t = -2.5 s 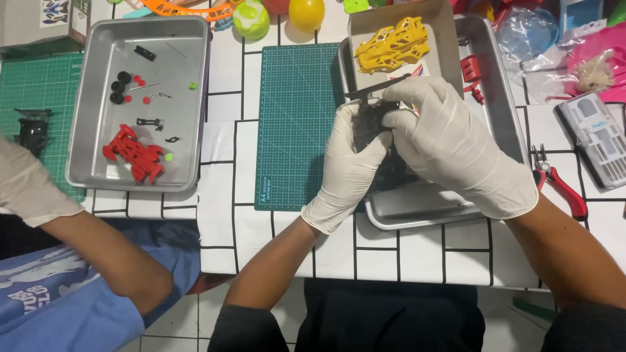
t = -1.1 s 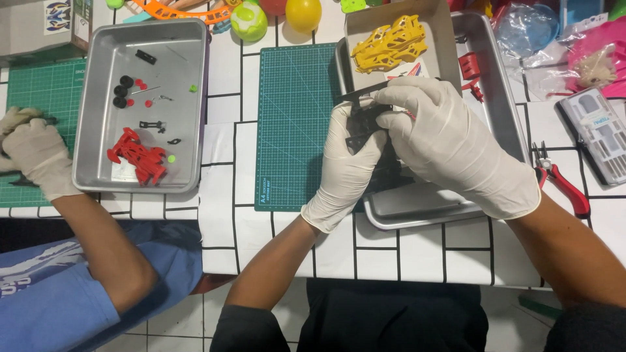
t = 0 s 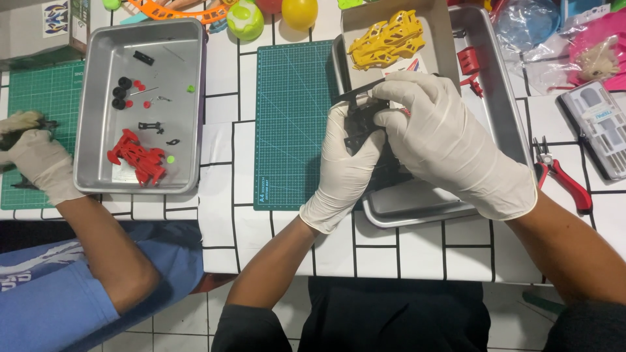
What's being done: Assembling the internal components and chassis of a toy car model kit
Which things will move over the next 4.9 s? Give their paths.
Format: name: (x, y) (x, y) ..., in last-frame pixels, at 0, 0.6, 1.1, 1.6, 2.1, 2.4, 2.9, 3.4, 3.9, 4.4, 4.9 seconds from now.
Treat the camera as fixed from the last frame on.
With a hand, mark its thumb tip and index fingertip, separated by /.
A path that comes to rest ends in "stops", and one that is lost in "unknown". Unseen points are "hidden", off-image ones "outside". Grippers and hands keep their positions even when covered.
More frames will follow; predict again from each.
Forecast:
black toy car chassis: (376, 137) (375, 136) (372, 137) (376, 136) (375, 138) (378, 136) (376, 139) (377, 138) (382, 140) (388, 148) (389, 142)
left hand: (384, 129)/(366, 99) (383, 129)/(367, 99) (383, 130)/(367, 101) (386, 131)/(368, 98) (384, 134)/(369, 103) (385, 132)/(367, 100) (390, 135)/(370, 99) (392, 141)/(371, 106) (387, 135)/(373, 99) (396, 148)/(380, 104) (393, 141)/(391, 137)
right hand: (391, 114)/(386, 117) (390, 114)/(387, 118) (392, 113)/(381, 108) (394, 115)/(389, 119) (393, 121)/(388, 121) (392, 119)/(390, 121) (394, 117)/(384, 101) (391, 129)/(397, 125) (420, 113)/(408, 118) (405, 115)/(408, 90) (411, 103)/(409, 87)

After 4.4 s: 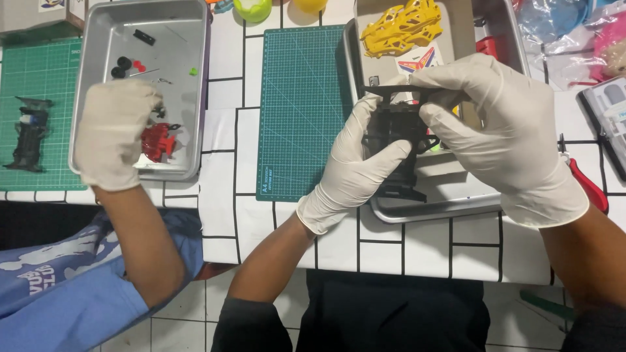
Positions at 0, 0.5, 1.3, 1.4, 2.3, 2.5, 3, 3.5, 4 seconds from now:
left hand: (408, 140)/(392, 92) (406, 132)/(404, 127) (399, 128)/(406, 128) (399, 126)/(405, 124) (401, 122)/(412, 120) (402, 124)/(413, 120) (400, 121)/(407, 121) (397, 126)/(406, 116) (404, 132)/(354, 62)
right hand: (420, 104)/(426, 77) (428, 91)/(427, 73) (417, 96)/(416, 79) (417, 95)/(419, 77) (419, 96)/(422, 75) (419, 96)/(416, 78) (415, 96)/(420, 73) (415, 101)/(418, 79) (416, 103)/(419, 80)

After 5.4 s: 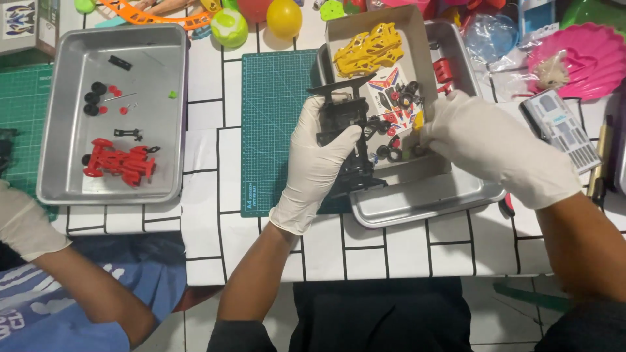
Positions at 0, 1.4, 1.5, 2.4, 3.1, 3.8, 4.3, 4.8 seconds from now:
black toy car chassis: (348, 134) (366, 153) (364, 152) (356, 155) (360, 154) (361, 157) (360, 155) (357, 150)
left hand: (359, 127)/(343, 94) (385, 151)/(373, 107) (384, 150)/(371, 108) (368, 144)/(361, 108) (372, 150)/(359, 116) (370, 157)/(352, 128) (372, 149)/(362, 118) (366, 145)/(353, 112)
right hand: (431, 131)/(437, 153) (403, 105)/(393, 89) (401, 102)/(388, 85) (427, 78)/(420, 57) (392, 104)/(389, 75) (392, 123)/(387, 55) (382, 132)/(366, 89) (388, 112)/(389, 109)

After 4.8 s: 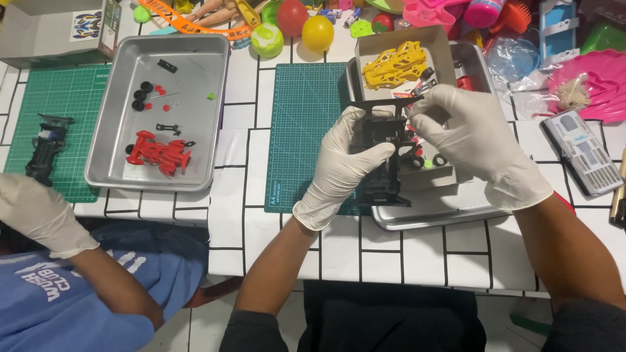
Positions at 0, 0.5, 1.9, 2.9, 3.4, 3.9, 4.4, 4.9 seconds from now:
black toy car chassis: (383, 151) (380, 145) (390, 150) (390, 144) (385, 135) (394, 139) (419, 158) (413, 130)
left hand: (393, 145)/(383, 114) (393, 140)/(380, 103) (399, 151)/(382, 106) (387, 142)/(373, 104) (380, 132)/(356, 95) (388, 128)/(382, 96) (375, 125)/(384, 109) (369, 119)/(368, 91)
right hand: (415, 118)/(415, 115) (423, 114)/(421, 114) (403, 126)/(404, 122) (419, 116)/(411, 107) (406, 128)/(401, 96) (410, 115)/(405, 113) (417, 128)/(410, 134) (460, 76)/(444, 79)

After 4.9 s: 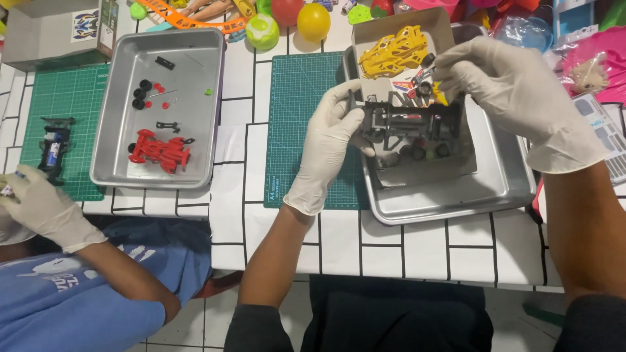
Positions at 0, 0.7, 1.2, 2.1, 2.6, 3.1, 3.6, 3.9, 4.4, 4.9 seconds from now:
black toy car chassis: (409, 122) (420, 123) (418, 134) (379, 108) (362, 97) (358, 96) (359, 95) (356, 87) (356, 89) (338, 86)
left hand: (362, 112)/(361, 83) (385, 132)/(393, 102) (403, 160)/(415, 124) (375, 124)/(378, 103) (357, 108)/(360, 86) (349, 103)/(355, 82) (358, 112)/(354, 86) (357, 110)/(350, 75) (351, 104)/(348, 75) (334, 99)/(330, 75)
right hand: (456, 64)/(439, 67) (436, 87)/(433, 49) (424, 89)/(420, 63) (443, 63)/(437, 40) (426, 96)/(422, 82) (424, 102)/(422, 91) (433, 104)/(437, 104) (451, 91)/(429, 79) (434, 108)/(428, 107) (433, 116)/(434, 123)

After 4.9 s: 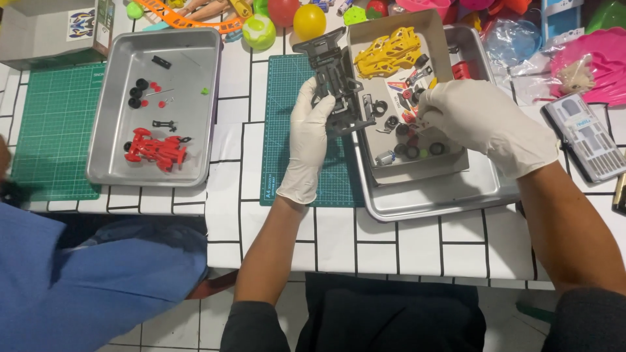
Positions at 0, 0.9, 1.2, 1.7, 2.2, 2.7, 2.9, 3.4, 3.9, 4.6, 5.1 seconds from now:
black toy car chassis: (335, 84) (339, 84) (350, 88) (358, 88) (368, 93) (371, 96) (375, 98) (378, 100) (381, 102) (378, 100) (355, 86)
small silver and blue motor: (385, 157) (406, 114) (411, 91) (411, 93) (405, 98) (409, 101) (410, 101) (387, 120) (381, 132) (385, 128) (371, 104)
left hand: (330, 97)/(326, 73) (336, 98)/(332, 73) (348, 101)/(345, 76) (357, 106)/(352, 75) (364, 110)/(363, 82) (366, 112)/(366, 84) (371, 115)/(368, 85) (370, 114)/(371, 85) (374, 116)/(374, 87) (375, 117)/(366, 86) (359, 106)/(348, 83)
right hand: (427, 114)/(428, 121) (417, 123)/(411, 113) (431, 98)/(404, 83) (416, 101)/(412, 72) (397, 103)/(396, 91) (410, 110)/(409, 89) (414, 110)/(402, 88) (395, 127)/(386, 107) (392, 131)/(383, 122) (391, 127)/(385, 116) (402, 97)/(409, 58)

